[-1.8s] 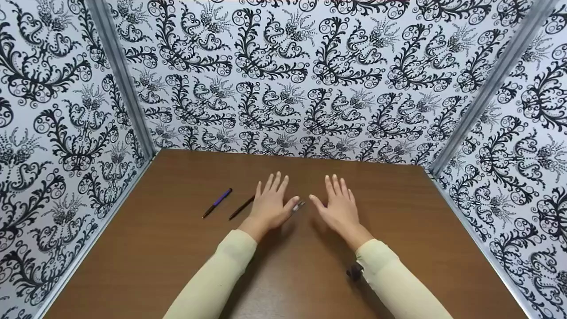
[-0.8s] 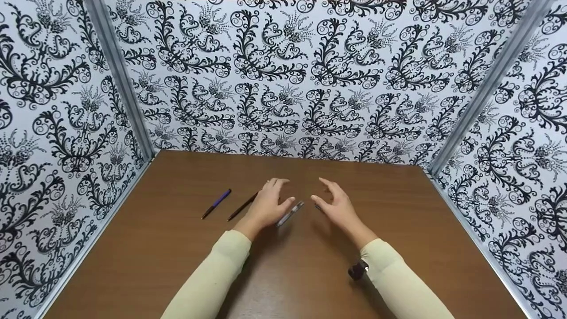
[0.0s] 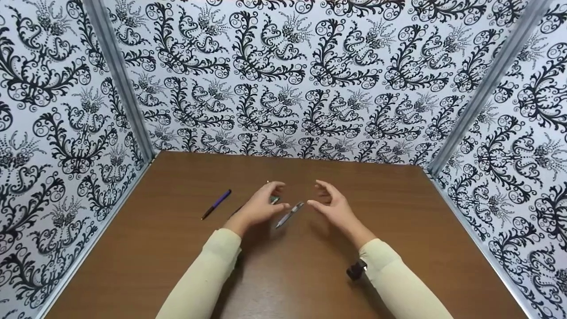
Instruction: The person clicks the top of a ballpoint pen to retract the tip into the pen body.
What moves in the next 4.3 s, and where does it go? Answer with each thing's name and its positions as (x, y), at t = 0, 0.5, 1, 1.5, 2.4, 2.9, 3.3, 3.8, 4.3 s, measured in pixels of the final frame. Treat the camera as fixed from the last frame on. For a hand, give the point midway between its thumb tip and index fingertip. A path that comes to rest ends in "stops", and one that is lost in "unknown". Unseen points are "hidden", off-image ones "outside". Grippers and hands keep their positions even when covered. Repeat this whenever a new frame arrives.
left hand: (289, 198) (281, 199) (272, 201) (262, 201) (245, 200) (239, 200) (236, 200) (230, 200) (223, 199)
right hand: (314, 193) (309, 192) (301, 191) (292, 189) (276, 187) (269, 186) (263, 184) (256, 185) (248, 185)

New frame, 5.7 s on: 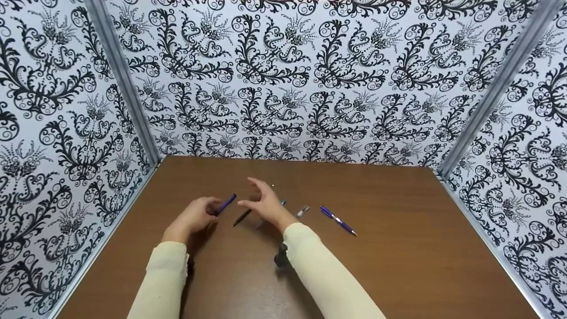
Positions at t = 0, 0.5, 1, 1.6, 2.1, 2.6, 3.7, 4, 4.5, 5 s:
blue pen with black grip: (221, 208) (222, 208) (223, 208) (224, 208) (229, 206) (239, 203) (262, 200) (268, 200) (279, 199) (287, 200)
left hand: (221, 212) (221, 214) (221, 215) (221, 214) (227, 211) (237, 210) (260, 210) (267, 210) (277, 212) (287, 211)

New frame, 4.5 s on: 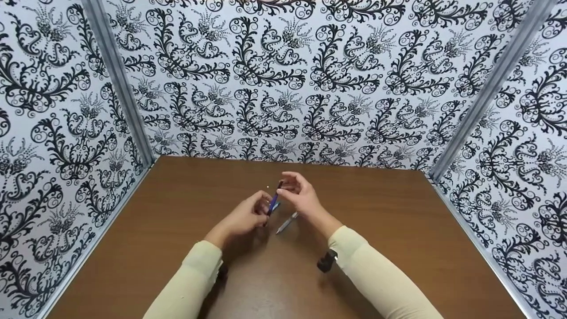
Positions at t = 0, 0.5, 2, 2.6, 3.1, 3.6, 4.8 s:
blue pen with black grip: (275, 200) (283, 201) (296, 202) stops
left hand: (272, 213) (282, 212) (297, 213) stops
right hand: (282, 185) (291, 184) (299, 184) stops

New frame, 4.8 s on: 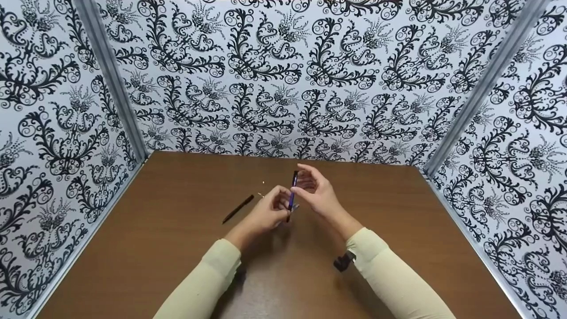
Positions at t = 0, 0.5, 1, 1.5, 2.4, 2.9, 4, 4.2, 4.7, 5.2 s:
blue pen with black grip: (291, 197) (287, 197) (281, 197) (271, 197) (255, 195) (248, 196) (231, 198) (229, 198) (225, 199) (223, 200)
left hand: (292, 208) (285, 211) (277, 210) (267, 208) (249, 206) (241, 207) (225, 209) (223, 209) (219, 209) (217, 209)
right hand: (297, 180) (297, 182) (293, 186) (286, 188) (274, 187) (266, 187) (252, 189) (251, 189) stops

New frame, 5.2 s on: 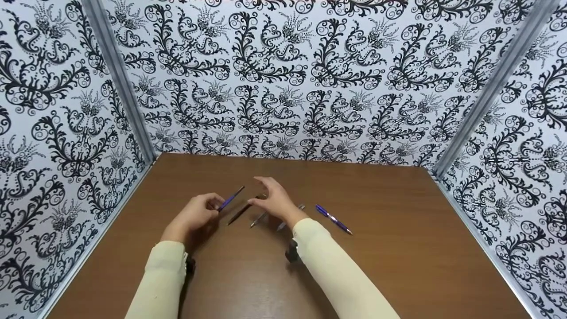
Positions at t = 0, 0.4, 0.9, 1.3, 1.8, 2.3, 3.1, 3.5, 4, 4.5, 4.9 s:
left hand: (222, 211) (219, 212) (217, 211) (217, 210) (215, 210) (215, 212) (217, 211) (225, 208) (239, 214) stops
right hand: (253, 191) (250, 192) (252, 192) (254, 192) (256, 192) (258, 192) (261, 192) (263, 192) (267, 193) stops

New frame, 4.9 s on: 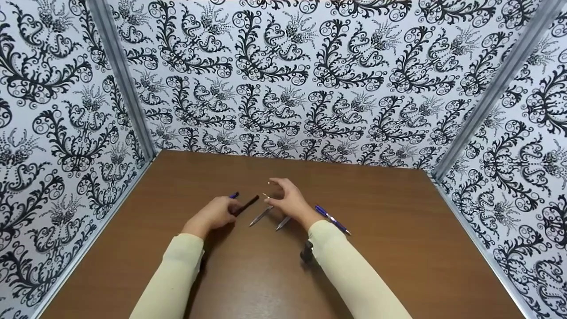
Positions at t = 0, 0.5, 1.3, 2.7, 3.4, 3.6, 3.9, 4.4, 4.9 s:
black ballpoint pen: (244, 208) (245, 207) (254, 200) (283, 194) (291, 195) stops
left hand: (240, 216) (240, 215) (249, 210) (280, 208) (291, 209) stops
right hand: (269, 192) (268, 194) (273, 188) (293, 180) stops

